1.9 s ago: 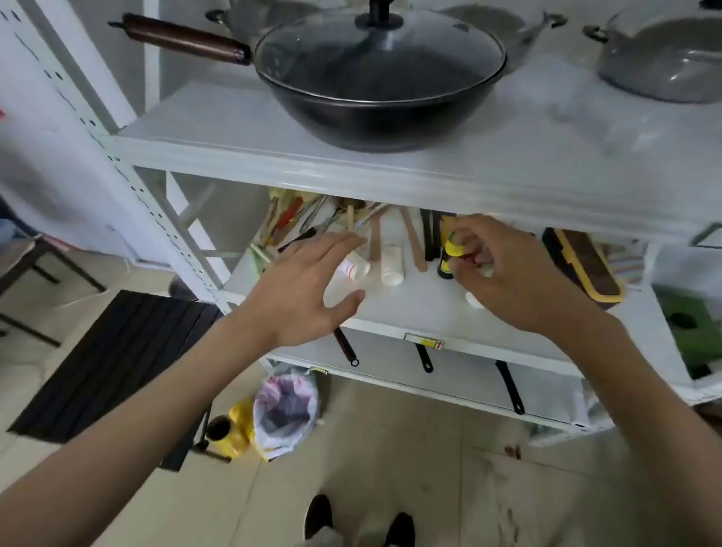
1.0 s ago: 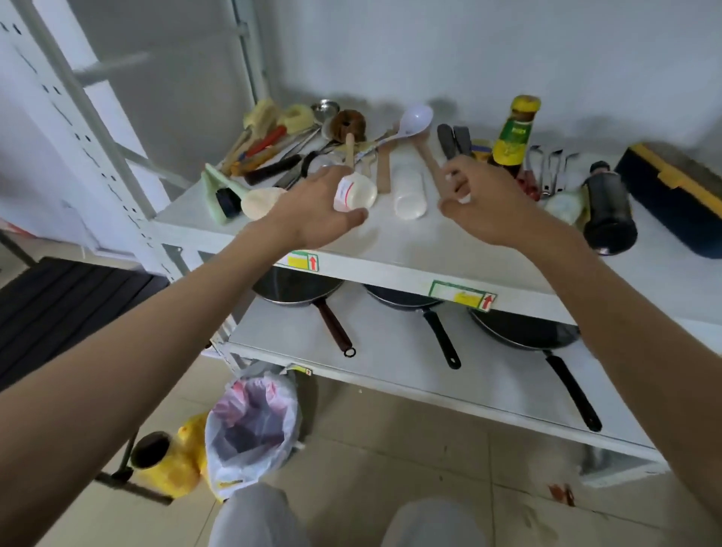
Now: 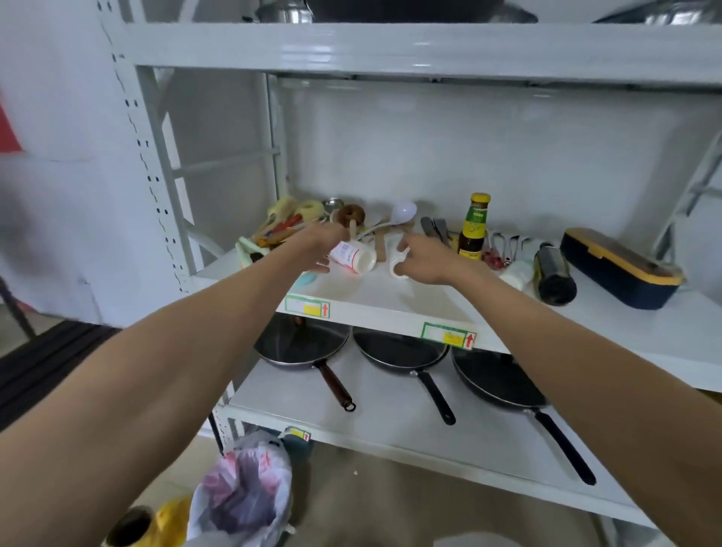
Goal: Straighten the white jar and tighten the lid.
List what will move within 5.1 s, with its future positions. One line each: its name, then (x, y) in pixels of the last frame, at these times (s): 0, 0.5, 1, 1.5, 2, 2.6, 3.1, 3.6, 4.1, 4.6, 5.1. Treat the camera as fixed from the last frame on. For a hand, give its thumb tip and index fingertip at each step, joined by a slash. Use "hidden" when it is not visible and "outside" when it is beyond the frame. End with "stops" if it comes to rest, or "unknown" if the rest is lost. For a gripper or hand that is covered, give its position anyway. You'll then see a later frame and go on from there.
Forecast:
white jar with red label and black lid: (351, 256) (344, 254) (349, 255) (361, 245) (364, 246) (363, 244) (363, 247) (361, 248) (361, 246) (361, 246) (364, 237)
left hand: (349, 235)/(341, 240) (341, 231)/(336, 231) (354, 239)/(341, 233) (368, 217)/(359, 204) (374, 227)/(373, 207) (362, 220)/(369, 208) (372, 221)/(366, 211) (380, 220)/(362, 209) (385, 221)/(360, 213) (379, 221)/(359, 212) (436, 217)/(423, 220)
right hand: (397, 268)/(401, 252) (352, 267)/(367, 239) (355, 263)/(371, 241) (352, 270)/(370, 254) (346, 273)/(374, 248) (343, 266)/(372, 249) (349, 269)/(365, 248) (349, 270)/(368, 251) (351, 270)/(364, 247) (355, 285)/(368, 249) (403, 255)/(426, 256)

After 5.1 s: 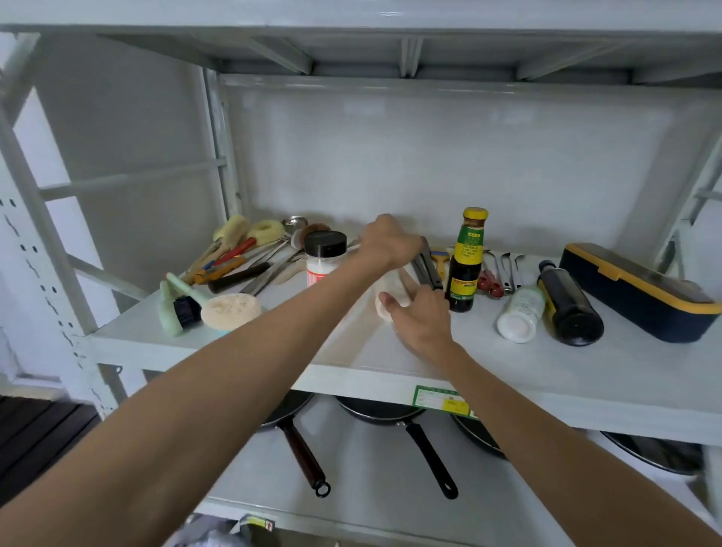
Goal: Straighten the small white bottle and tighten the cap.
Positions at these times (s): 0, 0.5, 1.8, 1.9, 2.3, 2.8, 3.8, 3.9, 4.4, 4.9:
small white bottle with orange label: (388, 298) (418, 300) (424, 286) (426, 287) (420, 292) (417, 296) (411, 299) (411, 300) (409, 298) (406, 290)
left hand: (423, 243)/(406, 247) (426, 272)/(402, 279) (454, 276)/(419, 247) (448, 274)/(431, 246) (415, 273)/(426, 258) (420, 275)/(430, 260) (421, 279)/(431, 259) (415, 278)/(431, 259) (419, 279)/(428, 259) (490, 317)/(476, 285)
right hand: (382, 292)/(412, 290) (421, 303)/(437, 309) (408, 313)/(426, 296) (405, 313)/(424, 299) (405, 316)/(425, 301) (402, 324)/(416, 299) (400, 323)/(419, 299) (401, 324)/(419, 301) (424, 325)/(424, 298) (494, 209)/(499, 199)

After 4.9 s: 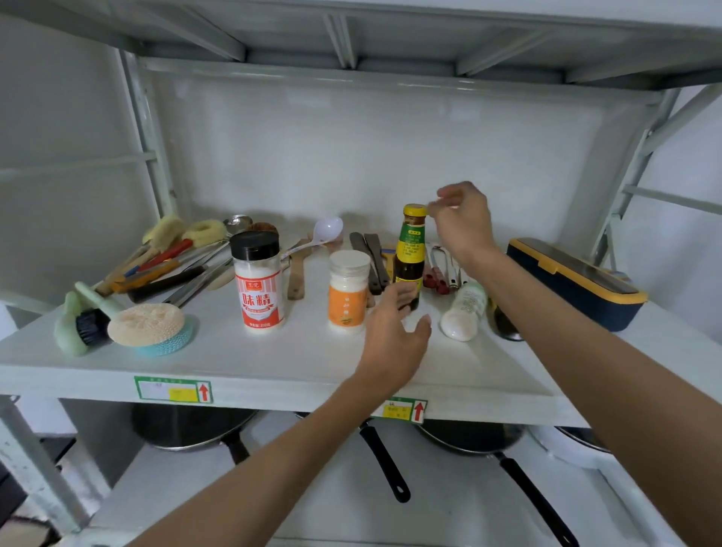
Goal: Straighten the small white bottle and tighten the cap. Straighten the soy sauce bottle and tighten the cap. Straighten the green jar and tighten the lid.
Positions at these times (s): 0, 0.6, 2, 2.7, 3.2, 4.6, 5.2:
left hand: (428, 318)/(414, 285) (420, 300)/(398, 283) (428, 311)/(401, 285) (434, 315)/(402, 290) (433, 310)/(403, 287) (434, 316)/(401, 288) (424, 319)/(383, 293)
right hand: (431, 205)/(436, 195) (395, 212)/(411, 210) (422, 214)/(410, 209) (425, 217)/(410, 212) (409, 210)/(420, 211) (437, 215)/(413, 208) (469, 270)/(474, 271)

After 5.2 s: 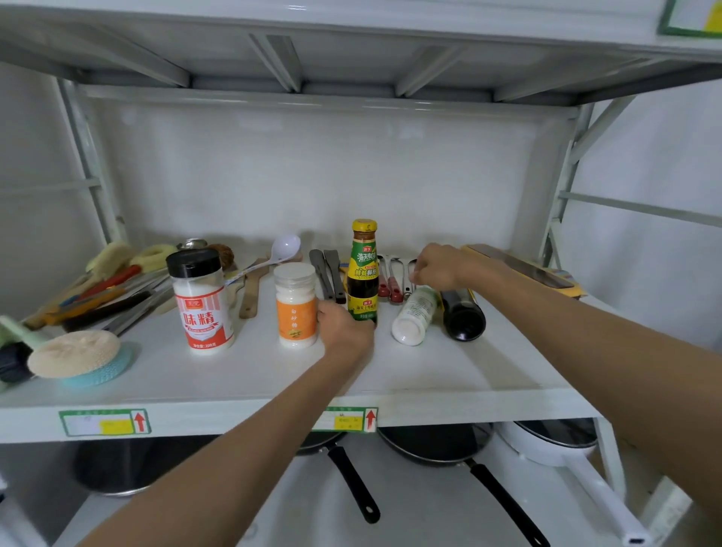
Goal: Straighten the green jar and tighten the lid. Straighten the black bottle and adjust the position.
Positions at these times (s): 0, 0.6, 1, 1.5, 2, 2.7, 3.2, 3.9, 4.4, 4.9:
green and white salt jar: (415, 315) (414, 311) (412, 298) stops
tall black soy sauce bottle with red-yellow label: (460, 310) (460, 310) (460, 310) (460, 310) (460, 310) (460, 310) (460, 310) (458, 298) (473, 267) (488, 265)
left hand: (374, 326)/(334, 304) (427, 319)/(399, 313) (428, 324)/(399, 314) (419, 334)/(397, 326) (420, 328)/(396, 311) (401, 332)/(404, 312) (478, 339)/(450, 311) (479, 312)/(442, 300) (501, 313)/(467, 305) (499, 322)/(471, 309)
right hand: (414, 275)/(420, 276) (407, 284)/(423, 294) (415, 261)/(419, 267) (406, 278)/(399, 272) (411, 275)/(394, 268) (395, 272)/(416, 265) (454, 255)/(464, 256) (430, 287)/(440, 284) (440, 256)/(467, 235) (459, 256)/(491, 219)

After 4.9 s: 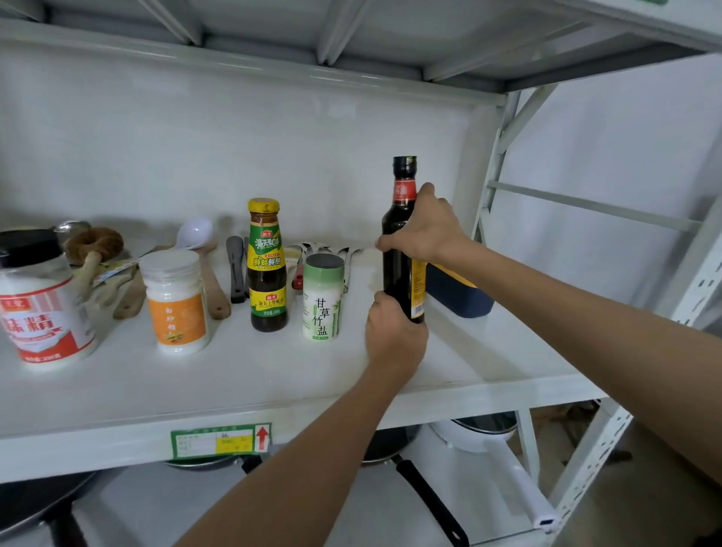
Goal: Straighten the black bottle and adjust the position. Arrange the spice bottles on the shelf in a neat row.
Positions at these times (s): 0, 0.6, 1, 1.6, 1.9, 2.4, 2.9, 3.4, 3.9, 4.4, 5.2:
tall black soy sauce bottle with red-yellow label: (404, 254) (411, 251) (413, 248) (407, 249) (409, 250) (411, 251) (410, 250) (412, 249) (411, 250) (409, 248) (457, 255)
left hand: (418, 316)/(391, 302) (424, 328)/(393, 298) (428, 319)/(389, 295) (389, 300)/(380, 286) (391, 285)/(384, 281) (393, 290)/(389, 278) (392, 291)/(387, 277) (402, 295)/(395, 287) (334, 351)/(307, 329) (325, 325)/(304, 317) (323, 324)/(303, 317)
right hand: (375, 244)/(411, 204) (431, 230)/(406, 249) (460, 263)/(415, 278) (453, 269)/(415, 281) (452, 271)/(414, 283) (426, 277)/(408, 275) (425, 278)/(408, 274) (432, 273)/(408, 273) (388, 304)/(419, 284) (381, 315)/(410, 291) (427, 332)/(453, 303)

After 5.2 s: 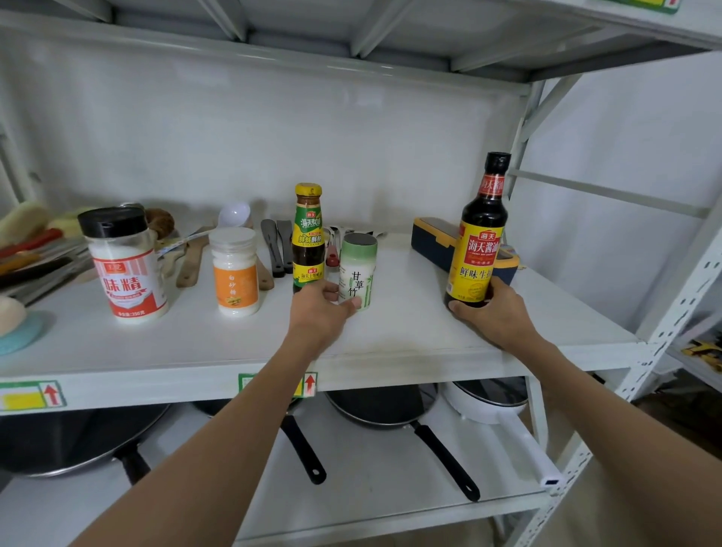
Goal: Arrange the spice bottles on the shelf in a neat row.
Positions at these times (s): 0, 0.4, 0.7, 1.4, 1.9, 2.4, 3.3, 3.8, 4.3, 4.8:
sauce bottle with yellow cap and green-yellow label: (308, 240) (308, 240) (308, 240) (308, 240) (308, 240) (308, 240) (324, 243) (329, 244) (327, 250) (327, 250)
green and white salt jar: (358, 271) (358, 271) (357, 271) (389, 271) (395, 272) stops
left hand: (358, 294)/(340, 288) (357, 304)/(339, 291) (354, 306)/(339, 290) (352, 308)/(343, 297) (349, 308)/(344, 295) (263, 294)/(215, 268) (249, 296)/(219, 287) (247, 293)/(218, 280) (248, 306)/(215, 287) (238, 302)/(217, 282)
right hand: (449, 304)/(473, 281) (426, 307)/(422, 288) (351, 271)/(374, 259) (375, 274)/(392, 258) (381, 252)/(413, 229) (343, 263)/(341, 246) (303, 299)/(324, 280) (293, 286)/(353, 270) (231, 277)/(265, 254) (225, 270)/(245, 256)

